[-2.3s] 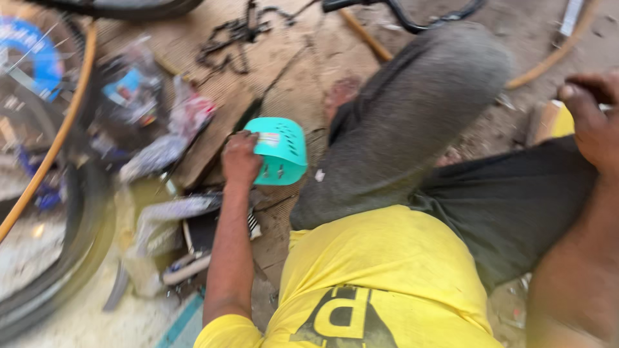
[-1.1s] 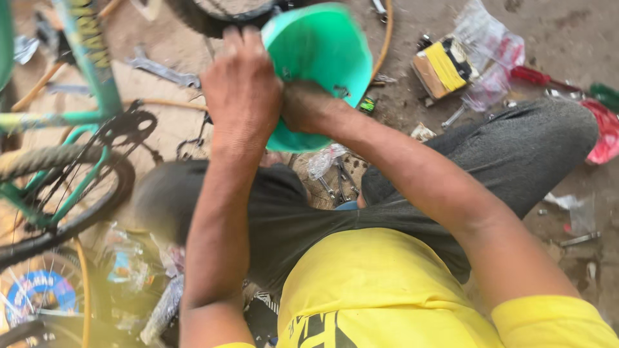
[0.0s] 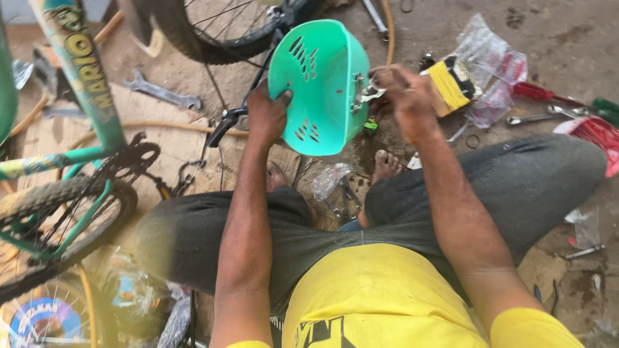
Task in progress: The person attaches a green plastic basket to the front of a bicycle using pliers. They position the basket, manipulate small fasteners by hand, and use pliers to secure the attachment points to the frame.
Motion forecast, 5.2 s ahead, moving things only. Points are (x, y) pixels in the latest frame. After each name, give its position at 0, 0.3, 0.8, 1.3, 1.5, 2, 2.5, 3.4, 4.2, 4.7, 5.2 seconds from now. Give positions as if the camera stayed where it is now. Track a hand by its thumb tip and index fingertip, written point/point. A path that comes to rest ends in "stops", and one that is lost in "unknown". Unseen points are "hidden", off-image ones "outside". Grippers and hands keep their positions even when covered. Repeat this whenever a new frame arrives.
green plastic bicycle basket: (317, 87) (324, 90) (270, 88) (292, 76) (309, 82) (282, 86) (310, 66) (273, 65) (277, 73) (304, 96) (298, 88)
metal pliers: hidden hidden hidden hidden hidden hidden hidden (377, 173) (270, 217) (285, 190) (290, 195)
left hand: (290, 94)/(285, 82) (292, 89)/(285, 87) (320, 88)/(311, 89) (309, 84)/(301, 90) (309, 86)/(303, 94) (292, 71)/(288, 83) (281, 66)/(296, 70) (233, 118)/(253, 117) (218, 135)/(177, 127) (212, 114)/(245, 102) (186, 142)/(186, 111)
right hand: (393, 77)/(377, 80) (361, 94)/(357, 95) (331, 100)/(328, 91) (329, 104)/(324, 98) (328, 110)/(324, 105) (358, 164)/(361, 163) (340, 182)/(348, 176) (366, 198)/(360, 184) (297, 258)/(252, 231) (300, 233)/(281, 206) (307, 227)/(299, 206)

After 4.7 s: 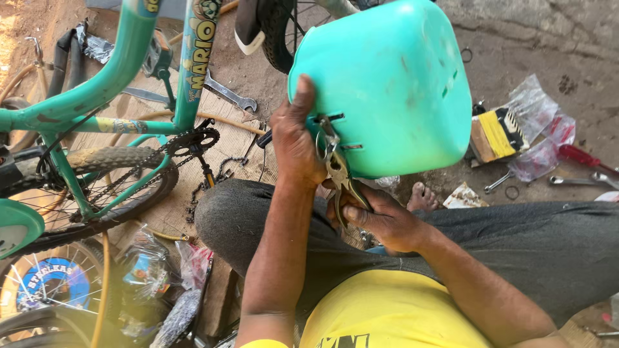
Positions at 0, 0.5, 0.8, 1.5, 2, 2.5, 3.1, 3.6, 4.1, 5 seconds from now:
green plastic bicycle basket: (379, 89) (368, 88) (362, 85) (381, 74) (382, 92) (337, 85) (338, 92) (338, 98) (368, 86) (407, 87)
metal pliers: (339, 174) (337, 186) (344, 182) (362, 174) (363, 174) (380, 193) (410, 136) (414, 120) (415, 141) (382, 151)
left hand: (301, 88)/(323, 90) (263, 116)/(268, 91) (263, 117)/(277, 98) (281, 108)/(311, 91) (272, 98)/(298, 98) (349, 107)/(353, 103) (389, 111)/(379, 104) (382, 110)/(376, 106) (399, 117)/(380, 93) (367, 142)/(375, 151)
right hand: (348, 213)/(329, 192) (351, 215)/(340, 200) (357, 209)/(343, 193) (365, 205)/(347, 193) (365, 206)/(364, 195) (399, 217)/(357, 208) (442, 152)/(421, 119) (449, 125)/(437, 101) (425, 151)/(442, 151) (378, 176)/(368, 169)

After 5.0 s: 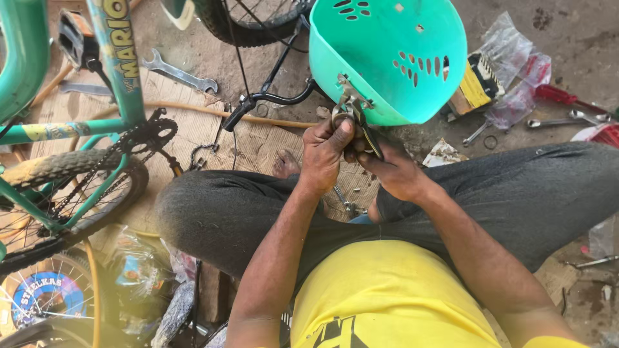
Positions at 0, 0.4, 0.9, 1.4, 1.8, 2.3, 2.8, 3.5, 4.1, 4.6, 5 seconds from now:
green plastic bicycle basket: (387, 56) (402, 66) (382, 66) (380, 61) (383, 65) (385, 67) (371, 62) (363, 93) (366, 100) (362, 93) (326, 81)
metal pliers: (364, 130) (367, 139) (373, 138) (364, 146) (364, 145) (367, 143) (368, 146) (357, 152) (359, 163) (353, 167) (354, 154)
left hand: (346, 125)/(355, 133) (353, 131)/(358, 137) (357, 138)/(363, 141) (351, 134)/(357, 139) (351, 136)/(358, 141) (361, 141)/(366, 146) (359, 139)/(360, 138) (344, 133)/(350, 141) (340, 135)/(342, 153) (353, 138)/(330, 112) (345, 141)/(329, 134)
right hand: (361, 160)/(351, 152) (363, 171)/(354, 151) (396, 178)/(381, 160) (357, 175)/(348, 162) (354, 169)/(352, 167) (356, 159)/(360, 154) (364, 160)/(364, 157) (355, 178)/(349, 175) (359, 188)/(349, 183) (358, 187)/(358, 172) (372, 173)/(375, 167)

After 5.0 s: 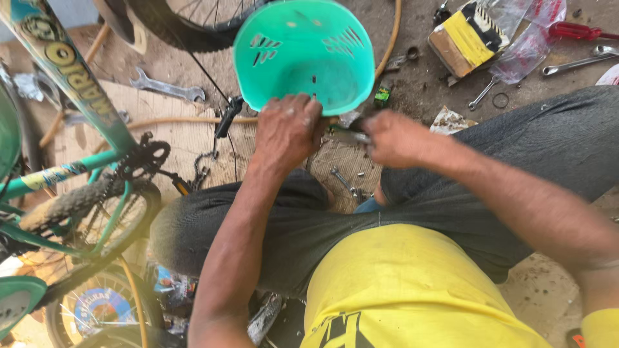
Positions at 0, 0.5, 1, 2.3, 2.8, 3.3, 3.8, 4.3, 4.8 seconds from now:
green plastic bicycle basket: (305, 58) (312, 79) (330, 80) (315, 97) (324, 91) (311, 71) (315, 73) (315, 88) (315, 71)
metal pliers: (351, 131) (345, 135) (355, 133) (369, 140) (370, 131) (374, 128) (371, 126) (377, 137) (390, 117)
left hand: (333, 120)/(315, 115) (329, 93)/(313, 108) (320, 87)/(311, 104) (344, 115)/(328, 116) (337, 106)/(325, 117) (340, 102)/(330, 102) (344, 105)/(331, 110) (355, 118)/(347, 119) (336, 92)/(323, 102)
right hand: (372, 150)/(375, 143) (372, 152)/(361, 124) (369, 151)/(363, 136) (372, 156)/(367, 142) (390, 148)/(381, 123) (392, 149)/(382, 117) (388, 150)/(373, 114) (394, 151)/(387, 137) (405, 141)/(396, 117)

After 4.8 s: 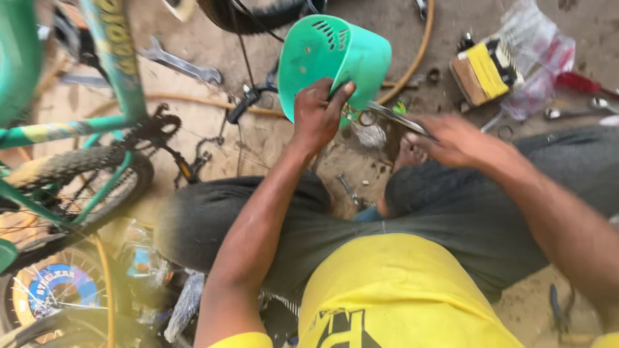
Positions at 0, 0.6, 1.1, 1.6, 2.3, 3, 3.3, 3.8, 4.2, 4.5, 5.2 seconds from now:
green plastic bicycle basket: (334, 68) (401, 68) (363, 61) (388, 66) (358, 74) (350, 81) (372, 92) (357, 80) (354, 62) (358, 55) (337, 74)
metal pliers: (399, 120) (360, 197) (355, 174) (364, 170) (361, 163) (359, 168) (357, 169) (351, 171) (348, 159) (338, 149) (352, 159)
left hand: (353, 90)/(338, 98) (324, 110)/(342, 102) (308, 103)/(318, 91) (355, 115)/(347, 89) (323, 98)/(335, 109) (305, 93)/(323, 97) (314, 105)/(329, 106) (335, 103)/(339, 98) (337, 94)/(338, 85) (335, 78)/(336, 76) (313, 47)/(321, 64)
right hand: (412, 144)/(404, 120) (384, 234)/(342, 201) (377, 212)/(330, 180) (370, 224)/(339, 209) (358, 198)/(336, 181) (368, 200)/(331, 182) (366, 197)/(332, 185) (363, 221)/(333, 188) (348, 211)/(333, 193) (334, 195)/(321, 193) (358, 195)/(334, 160)

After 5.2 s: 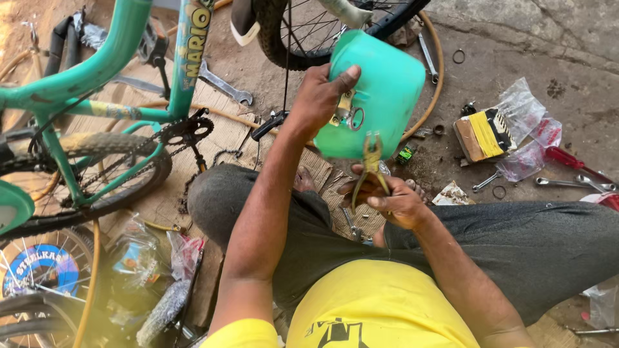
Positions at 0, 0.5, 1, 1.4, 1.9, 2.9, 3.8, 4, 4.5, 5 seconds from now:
green plastic bicycle basket: (369, 95) (308, 108) (344, 98) (357, 101) (364, 100) (374, 108) (360, 113) (365, 121) (370, 119) (345, 113)
metal pliers: (370, 169) (378, 153) (365, 160) (364, 162) (368, 159) (372, 157) (372, 148) (403, 143) (384, 147) (382, 151)
left hand: (355, 70)/(357, 87) (354, 102)/(337, 103) (355, 78)/(351, 86) (353, 79)/(355, 83) (373, 100)/(362, 89) (362, 105)/(369, 103) (343, 91)/(362, 94) (352, 98)/(363, 102) (348, 99)/(359, 112) (369, 146)/(367, 118)
right hand: (372, 201)/(354, 169) (375, 190)/(363, 157) (371, 203)/(345, 169) (370, 207)/(343, 172) (368, 199)/(345, 164) (367, 183)/(347, 167) (373, 190)/(379, 140) (380, 171)/(386, 147) (375, 182)/(381, 143) (369, 168)/(370, 146)

